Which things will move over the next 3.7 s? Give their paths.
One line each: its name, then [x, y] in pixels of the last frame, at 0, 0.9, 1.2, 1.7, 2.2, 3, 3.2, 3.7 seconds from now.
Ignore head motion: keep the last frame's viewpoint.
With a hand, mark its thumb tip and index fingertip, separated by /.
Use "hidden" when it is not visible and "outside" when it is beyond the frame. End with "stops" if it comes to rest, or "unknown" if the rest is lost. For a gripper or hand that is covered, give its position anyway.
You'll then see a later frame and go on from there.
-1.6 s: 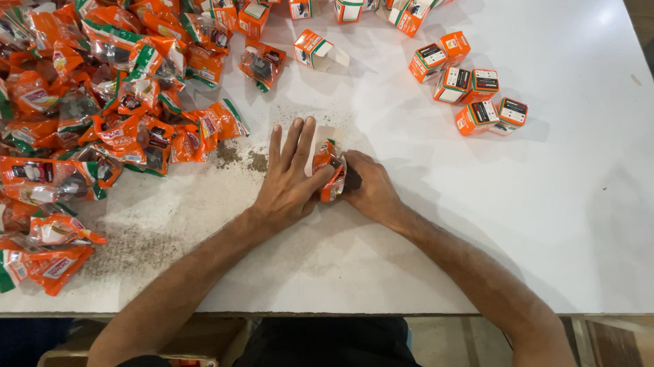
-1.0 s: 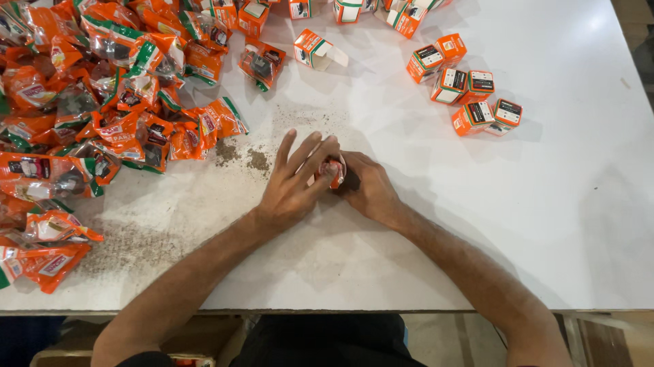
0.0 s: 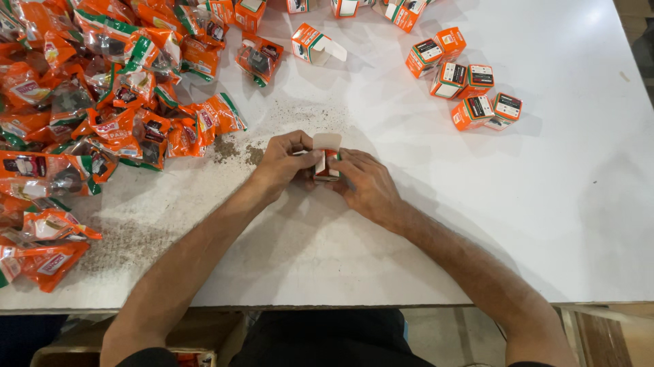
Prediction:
small orange carton: [326, 163] [332, 168] [338, 171] [430, 81] stops
small orange carton: [315, 46] [315, 46] [315, 46] [360, 61] [315, 174] [332, 180] [323, 170] [320, 173]
orange and green plastic packet: hidden [247, 130] [247, 130] [247, 130] [244, 130] [323, 173] [330, 177] [325, 173]
left hand: [316, 154]/[317, 154] [327, 188]/[330, 175] [325, 183]/[327, 178] [373, 85]/[372, 65] [258, 140]/[253, 115] [326, 190]/[325, 168] [328, 178]/[324, 170] [319, 169]/[316, 164]
right hand: [329, 188]/[330, 163] [337, 187]/[349, 156] [344, 183]/[348, 133] [366, 143]/[409, 97] [322, 195]/[324, 156] [332, 195]/[330, 160] [329, 200]/[329, 162] [329, 195]/[334, 156]

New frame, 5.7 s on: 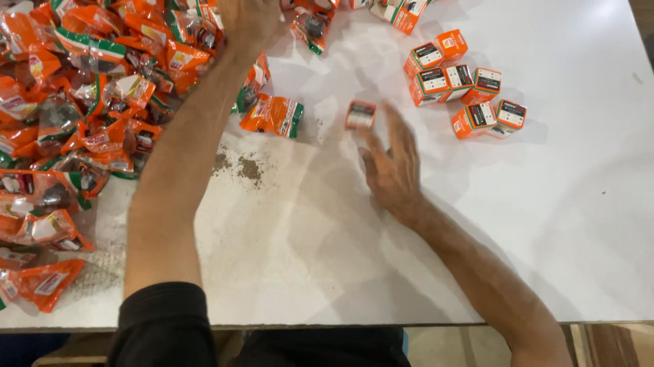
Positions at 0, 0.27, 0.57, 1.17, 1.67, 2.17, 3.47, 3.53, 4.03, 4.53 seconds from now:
small orange carton: [360, 115] [400, 43] stops
small orange carton: hidden hidden [382, 121] [345, 160] [330, 175] [322, 173] [325, 177] [325, 177] [387, 119] [411, 94]
orange and green plastic packet: [311, 28] [311, 28] [311, 28] [324, 145] [326, 171] [327, 174] hidden hidden hidden hidden
right hand: [353, 160]/[359, 129] [358, 148]/[401, 102] [369, 141]/[389, 112] [343, 182]/[345, 151] [333, 195]/[329, 161] [330, 195]/[330, 158] [331, 197]/[335, 156] [331, 197]/[333, 156] [368, 152]/[395, 107] [357, 154]/[371, 112]

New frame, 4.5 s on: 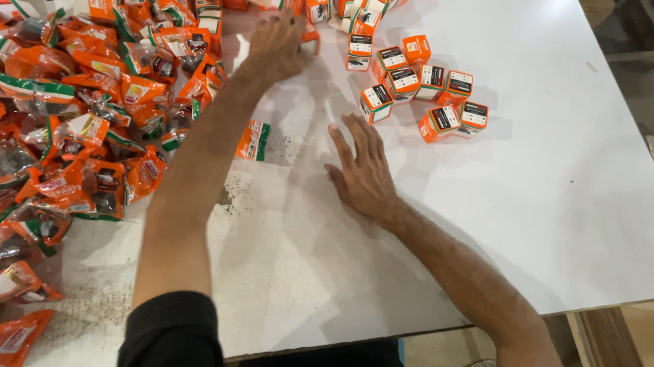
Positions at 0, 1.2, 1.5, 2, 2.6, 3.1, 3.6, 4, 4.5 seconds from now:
small orange carton: hidden [311, 209] [304, 207] [293, 201] [294, 196] [302, 199] stops
orange and green plastic packet: [252, 141] [290, 221] [291, 210] [293, 204] hidden hidden hidden hidden hidden
left hand: [307, 46]/[309, 9] [280, 218]/[283, 208] [299, 221]/[286, 200] [285, 193]/[270, 164] [288, 191]/[286, 187] [298, 216]/[296, 202] [293, 222]/[294, 213] [293, 222]/[296, 207] [301, 229]/[301, 206]
right hand: [330, 166]/[337, 123] [304, 222]/[305, 191] [310, 225]/[308, 188] [306, 224]/[306, 179] [308, 220]/[300, 199] [309, 214]/[319, 182] [313, 217]/[312, 184] [312, 214]/[308, 204] [312, 222]/[311, 210]

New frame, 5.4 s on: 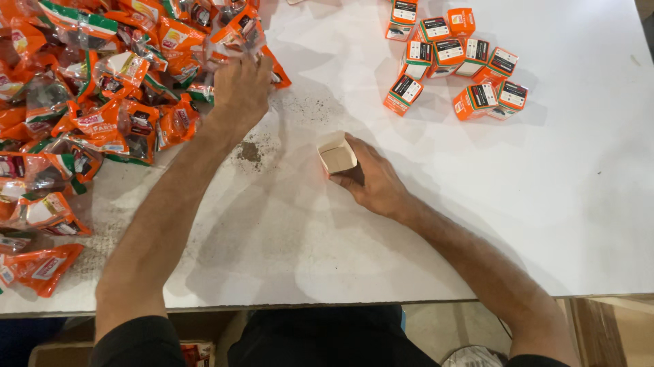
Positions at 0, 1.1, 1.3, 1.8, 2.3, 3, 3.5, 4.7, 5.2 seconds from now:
small orange carton: [337, 158] [323, 159] [321, 160] [321, 160] [321, 162] [436, 90] [449, 84] stops
small orange carton: hidden hidden hidden hidden hidden hidden outside [340, 159] [333, 157]
orange and green plastic packet: [227, 84] [322, 161] [322, 161] hidden hidden hidden hidden hidden hidden
orange and green plastic packet: [269, 67] [269, 67] [269, 67] [269, 67] [269, 67] [269, 67] [269, 67] [331, 155] [337, 159]
left hand: [264, 83]/[262, 58] [330, 158]/[323, 150] [327, 152]/[323, 147] [323, 153]/[320, 148] [318, 176]/[320, 159] [289, 111]/[286, 94] outside [321, 168]/[327, 149] [327, 154]/[325, 143]
right hand: [333, 180]/[343, 134] [328, 185]/[338, 144] [331, 185]/[336, 144] [333, 181]/[329, 155] [333, 182]/[328, 162] [388, 117]/[395, 85] [345, 150]/[346, 115] [333, 176]/[330, 147] [330, 178]/[330, 145]

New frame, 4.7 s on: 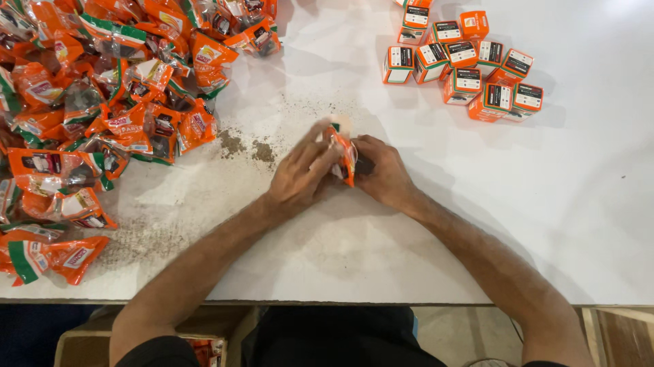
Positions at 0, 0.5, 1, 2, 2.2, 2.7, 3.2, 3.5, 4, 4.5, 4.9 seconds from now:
small orange carton: [353, 161] [345, 158] [335, 153] [339, 158] [339, 154] [344, 162] [345, 162] [343, 166] [383, 50] hidden hidden
left hand: [333, 169]/[339, 150] [339, 156]/[338, 145] [338, 148]/[341, 142] [336, 173]/[340, 154] [336, 169]/[336, 159] [334, 170]/[335, 162] [329, 171]/[337, 165] [324, 184]/[332, 176] [355, 134]/[352, 109] [375, 150]/[365, 119] [379, 155]/[366, 124]
right hand: [345, 178]/[342, 149] [343, 180]/[342, 147] [341, 189]/[351, 139] [348, 177]/[355, 145] [345, 176]/[349, 156] [347, 177]/[347, 151] [345, 177]/[348, 151] [342, 178]/[348, 144] [373, 59]/[386, 33] outside outside

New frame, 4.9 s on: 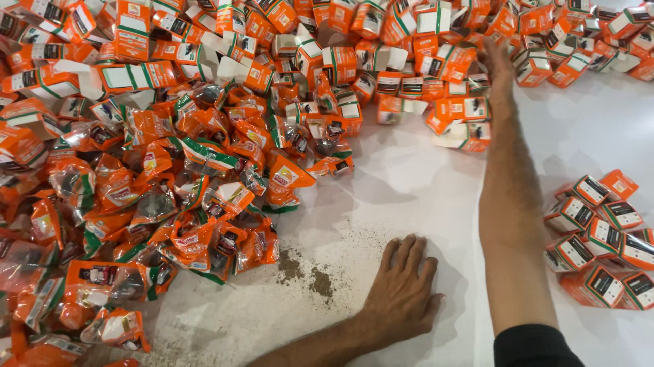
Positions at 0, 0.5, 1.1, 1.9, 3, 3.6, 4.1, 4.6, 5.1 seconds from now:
small orange carton: hidden hidden hidden hidden [318, 156] [410, 263] [386, 324] [383, 334] [404, 335]
orange and green plastic packet: hidden hidden hidden [340, 294] [340, 294] [316, 279] [304, 301] [304, 282] outside
bunch of open orange cartons: [455, 97] [327, 48] [289, 91] [331, 78] [297, 98] hidden hidden hidden hidden
bunch of orange plastic packets: [215, 229] [215, 229] [196, 222] [309, 225] stops
left hand: [439, 299]/[426, 261] [440, 295]/[438, 247] [450, 284]/[450, 244] [448, 295]/[443, 263] [439, 292]/[443, 271] [337, 286]/[331, 260] [390, 356]/[387, 301] [287, 298]/[329, 275] outside
right hand: [511, 21]/[483, 16] outside [151, 232]/[131, 173] [394, 19]/[399, 3] [319, 168]/[322, 130] [408, 300]/[388, 276] [382, 366]/[422, 344] [378, 362]/[390, 315] [393, 362]/[397, 328]

